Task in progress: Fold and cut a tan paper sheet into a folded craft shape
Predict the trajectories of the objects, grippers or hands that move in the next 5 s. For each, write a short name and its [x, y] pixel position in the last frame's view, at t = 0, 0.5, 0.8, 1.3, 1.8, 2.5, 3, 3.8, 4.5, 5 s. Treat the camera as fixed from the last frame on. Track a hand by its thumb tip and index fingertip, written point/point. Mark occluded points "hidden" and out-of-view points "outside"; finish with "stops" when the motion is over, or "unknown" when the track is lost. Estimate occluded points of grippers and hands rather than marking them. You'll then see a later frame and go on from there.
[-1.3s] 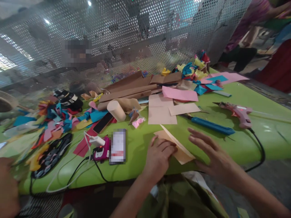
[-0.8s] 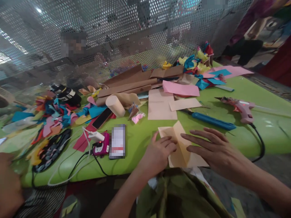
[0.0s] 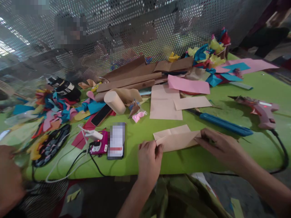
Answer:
left hand: [157, 145]/[158, 151] [157, 142]/[157, 142] [156, 143]/[157, 141] [157, 143]/[156, 134] [156, 142]/[156, 134] [156, 141]/[157, 136] [166, 143]/[172, 141] [182, 166]/[177, 145] [164, 170]/[162, 148] [167, 160]/[162, 148]
right hand: [196, 138]/[203, 144] [188, 131]/[193, 135] [188, 133]/[193, 135] [190, 136]/[194, 137] [187, 132]/[193, 135] [189, 133]/[187, 133] [190, 134]/[190, 137] [182, 167]/[174, 147] [195, 164]/[185, 147] [199, 163]/[196, 144]

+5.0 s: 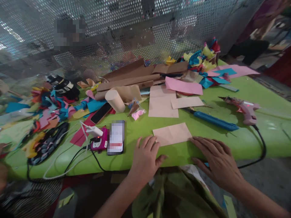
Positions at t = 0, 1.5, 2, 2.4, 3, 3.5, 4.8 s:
tan creased paper sheet: [172, 134] [167, 103] [168, 103] [166, 107] [170, 108] [170, 107] [170, 113]
left hand: [164, 154]/[160, 143] [178, 116]/[166, 97] [175, 112]/[161, 98] unknown
right hand: [194, 156]/[190, 138] [167, 107]/[166, 101] [172, 108]/[168, 101] [178, 103]/[176, 98] [180, 98]/[183, 97] [183, 101]/[183, 99] [175, 103]/[175, 105]

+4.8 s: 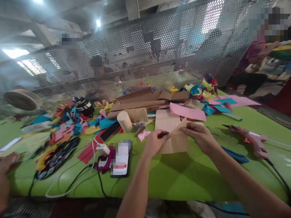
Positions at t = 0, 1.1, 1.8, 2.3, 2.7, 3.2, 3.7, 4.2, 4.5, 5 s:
tan creased paper sheet: [176, 137] [179, 142] [187, 133] [183, 135] [175, 129] [177, 129] [181, 133] [181, 133] [179, 139] [180, 138]
left hand: [171, 135]/[170, 136] [173, 137]/[172, 141] [168, 134]/[166, 140] [170, 133]/[170, 136] [166, 132]/[167, 135] [164, 132]/[167, 132] [166, 133]/[168, 133] [167, 133]/[170, 134] [167, 133]/[170, 135] [166, 131]/[168, 131]
right hand: [180, 129]/[181, 130] [186, 122]/[183, 125] [190, 119]/[191, 121] [184, 124]/[185, 126] [184, 124]/[187, 121] [180, 128]/[181, 129] [178, 130]/[176, 133] [175, 134]/[175, 134] [174, 134]/[173, 135] [173, 136]/[171, 133]

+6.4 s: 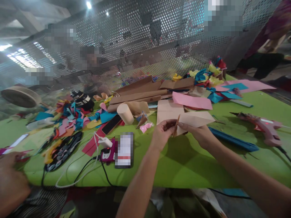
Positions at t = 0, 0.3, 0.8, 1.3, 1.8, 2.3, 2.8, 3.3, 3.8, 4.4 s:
tan creased paper sheet: [187, 123] [187, 123] [188, 122] [190, 120] [190, 119] [180, 117] [189, 128] [186, 127] stops
left hand: [179, 127]/[177, 121] [179, 128]/[178, 121] [179, 127]/[179, 122] [184, 133]/[181, 119] [174, 130]/[178, 117] [162, 127]/[167, 112] [170, 131]/[182, 116] [168, 128]/[172, 113] [171, 122]/[168, 121] [170, 123]/[168, 122]
right hand: [177, 123]/[178, 122] [178, 122]/[179, 122] [178, 121]/[180, 122] [181, 119]/[182, 121] [180, 118]/[181, 122] [189, 113]/[191, 116] [183, 119]/[180, 117] [182, 122]/[183, 125] stops

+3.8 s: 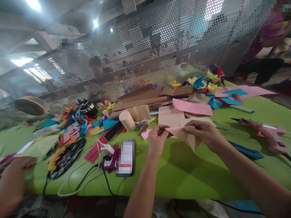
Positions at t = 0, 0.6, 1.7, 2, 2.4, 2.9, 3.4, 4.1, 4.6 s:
tan creased paper sheet: [186, 135] [186, 135] [190, 141] [190, 141] [190, 141] [190, 141] [192, 142] [190, 141] [188, 139]
left hand: [171, 129]/[169, 128] [171, 129]/[169, 128] [176, 134]/[175, 132] [177, 134]/[176, 132] [177, 134]/[176, 131] [177, 132]/[175, 132] [174, 131]/[175, 131] [174, 130]/[175, 134] [174, 131]/[175, 134]
right hand: [183, 128]/[185, 132] [183, 127]/[186, 131] [179, 132]/[179, 132] [179, 131]/[180, 132] [178, 130]/[181, 132] stops

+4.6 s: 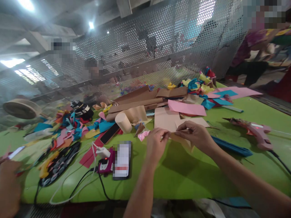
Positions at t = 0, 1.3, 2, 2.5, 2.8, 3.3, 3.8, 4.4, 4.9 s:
tan creased paper sheet: [183, 139] [183, 137] [182, 140] [180, 139] [176, 133] [179, 131] [182, 137] [183, 140] [179, 139]
left hand: [169, 132]/[171, 135] [160, 127]/[165, 130] [169, 133]/[171, 135] [170, 135]/[173, 137] [165, 131]/[168, 133] [164, 129]/[167, 131] [170, 132]/[171, 135] [173, 132]/[173, 137] [171, 131]/[171, 135]
right hand: [174, 131]/[178, 133] [177, 129]/[180, 131] [174, 131]/[176, 133] [173, 132]/[176, 135] [180, 125]/[178, 121] [183, 123]/[179, 118] [180, 131]/[179, 126] [181, 130]/[178, 133] [179, 130]/[175, 134]

